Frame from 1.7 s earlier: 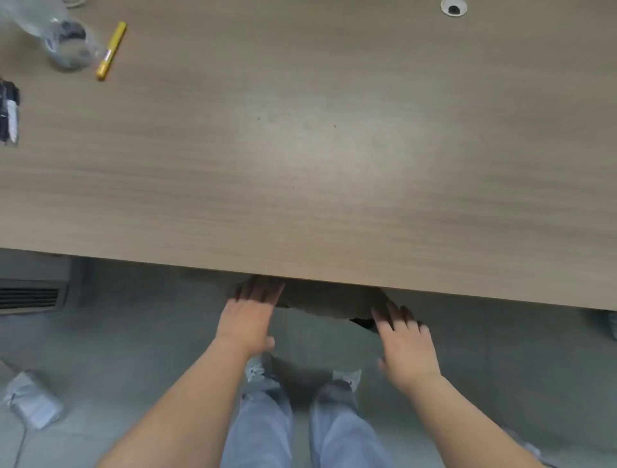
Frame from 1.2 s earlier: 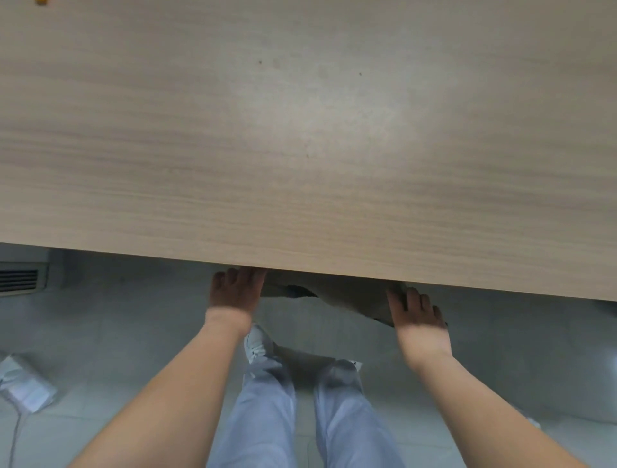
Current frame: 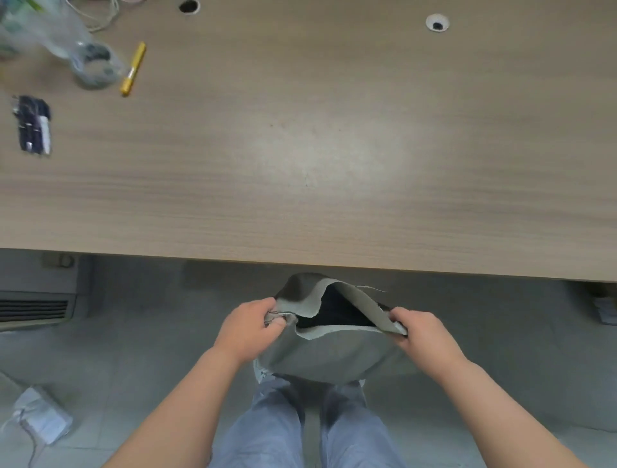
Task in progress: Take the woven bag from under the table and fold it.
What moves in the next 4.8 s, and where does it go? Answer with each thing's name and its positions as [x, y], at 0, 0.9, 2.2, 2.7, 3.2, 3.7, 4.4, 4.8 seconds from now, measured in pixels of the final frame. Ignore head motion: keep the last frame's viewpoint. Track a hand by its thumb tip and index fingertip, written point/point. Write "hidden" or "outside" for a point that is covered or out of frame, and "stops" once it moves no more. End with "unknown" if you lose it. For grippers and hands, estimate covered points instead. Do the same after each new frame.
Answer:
gray-green woven bag: [334, 333] [426, 431] hidden hidden outside outside outside outside
left hand: [279, 320]/[263, 324] [222, 307]/[172, 337] unknown
right hand: [388, 333]/[387, 325] [578, 354]/outside unknown

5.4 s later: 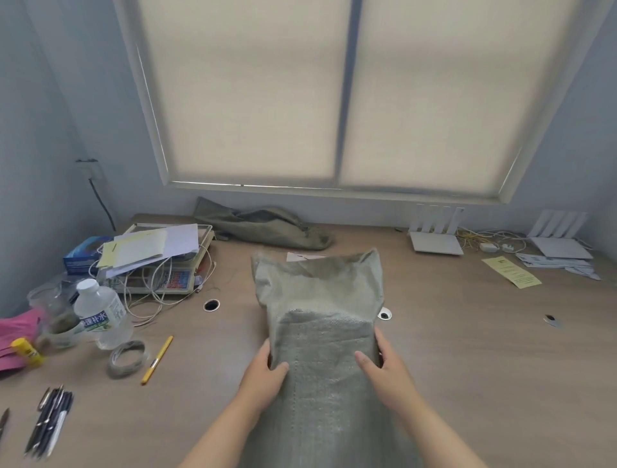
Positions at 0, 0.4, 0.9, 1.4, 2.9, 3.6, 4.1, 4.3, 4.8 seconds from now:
gray-green woven bag: [323, 367] [324, 390] [325, 405] [330, 390] [320, 358] [327, 317] [322, 278] [321, 279] [320, 252]
left hand: [285, 365]/[288, 340] [286, 420]/[273, 379] [280, 404]/[265, 411] [265, 391]/[269, 350] [223, 356]/[227, 348] [210, 268]/[203, 282] [213, 203]/[205, 199] [206, 163]/[196, 169] [179, 108]/[173, 117]
right hand: [356, 357]/[359, 326] [371, 414]/[396, 384] [373, 459]/[406, 431] [436, 417]/[419, 363] [404, 427]/[392, 356] [420, 327]/[450, 315] [456, 224]/[458, 233] [464, 176]/[459, 182] [464, 117]/[462, 112]

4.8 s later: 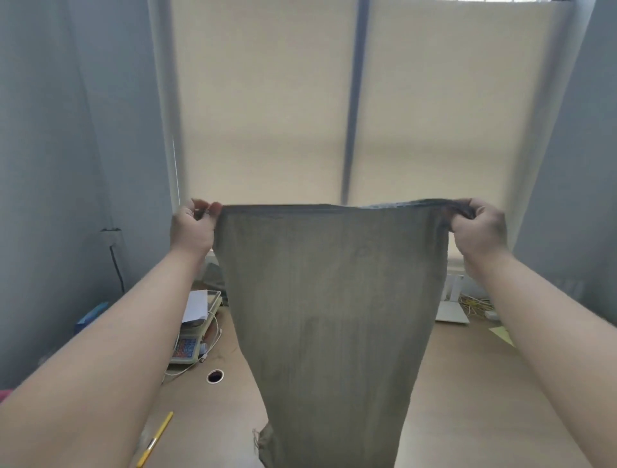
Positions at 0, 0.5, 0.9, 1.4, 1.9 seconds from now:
gray-green woven bag: [331, 323] [330, 324] [334, 305] [332, 287] [327, 299]
left hand: [218, 202]/[213, 209] [238, 255]/[240, 256] [229, 217]/[233, 216] [221, 185]/[223, 185] [225, 273]/[228, 270]
right hand: [445, 210]/[443, 207] [420, 252]/[419, 261] [443, 219]/[436, 219] [440, 189]/[439, 191] [424, 264]/[418, 263]

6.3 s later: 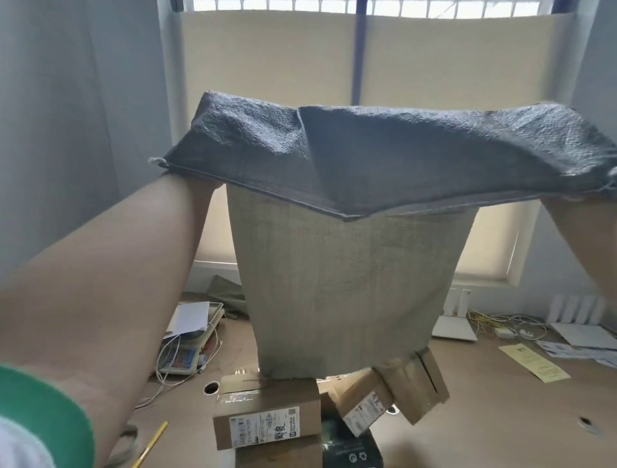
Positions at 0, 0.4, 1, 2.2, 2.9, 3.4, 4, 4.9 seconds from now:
gray-green woven bag: hidden hidden [328, 277] [317, 301] [319, 311] [319, 320] [314, 312] [306, 326]

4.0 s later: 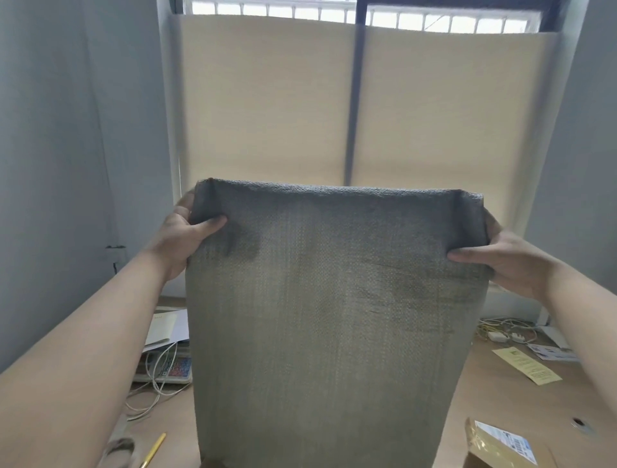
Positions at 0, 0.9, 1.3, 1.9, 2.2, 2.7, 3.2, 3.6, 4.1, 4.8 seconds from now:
gray-green woven bag: [333, 318] [325, 333] [331, 339] [337, 314] [344, 333] [342, 341] [342, 344] [349, 339] [346, 315] [356, 308]
left hand: [226, 221]/[217, 186] [225, 242]/[234, 217] [224, 233]/[227, 224] [217, 205]/[215, 212] [217, 203]/[211, 210] [233, 255]/[230, 258] [219, 267]/[225, 276] [223, 260]/[227, 259] [228, 249]/[228, 242] [212, 223]/[213, 222]
right hand: [449, 260]/[444, 206] [459, 272]/[454, 241] [451, 240]/[452, 235] [473, 213]/[459, 219] [469, 209]/[457, 218] [440, 244]/[437, 235] [454, 257]/[451, 249] [452, 253]/[452, 240] [447, 242]/[452, 232] [470, 218]/[470, 219]

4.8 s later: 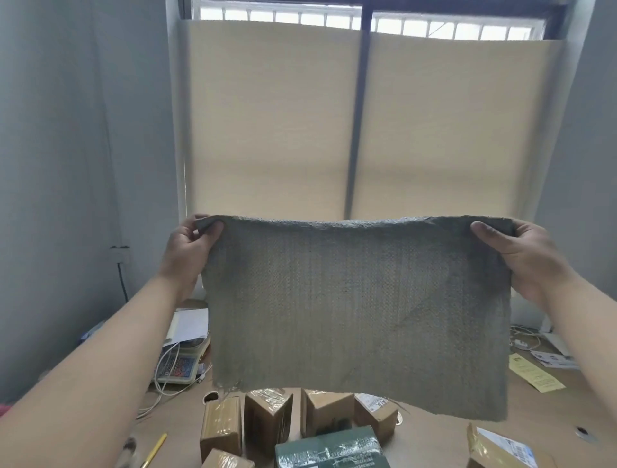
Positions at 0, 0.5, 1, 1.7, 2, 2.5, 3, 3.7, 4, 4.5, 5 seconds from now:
gray-green woven bag: [359, 311] [346, 344] [350, 338] [358, 339] [356, 337] [361, 330] [380, 313] [401, 288] [416, 317] [445, 348] [585, 386]
left hand: [218, 224]/[219, 223] [223, 218]/[221, 223] [243, 264]/[233, 259] [237, 281]/[224, 257] [239, 269]/[241, 272] [250, 282]/[243, 279] [259, 288]/[261, 282] [266, 279]/[264, 284] [302, 323]/[291, 284] [326, 328]/[328, 306] [428, 339]/[434, 317]
right hand: [473, 223]/[473, 223] [469, 289]/[452, 275] [470, 259]/[459, 266] [461, 294]/[461, 270] [484, 307]/[466, 285] [472, 311]/[465, 289] [505, 290]/[526, 310] [533, 290]/[531, 294] [539, 327]/[523, 294] [580, 347]/[567, 348] outside

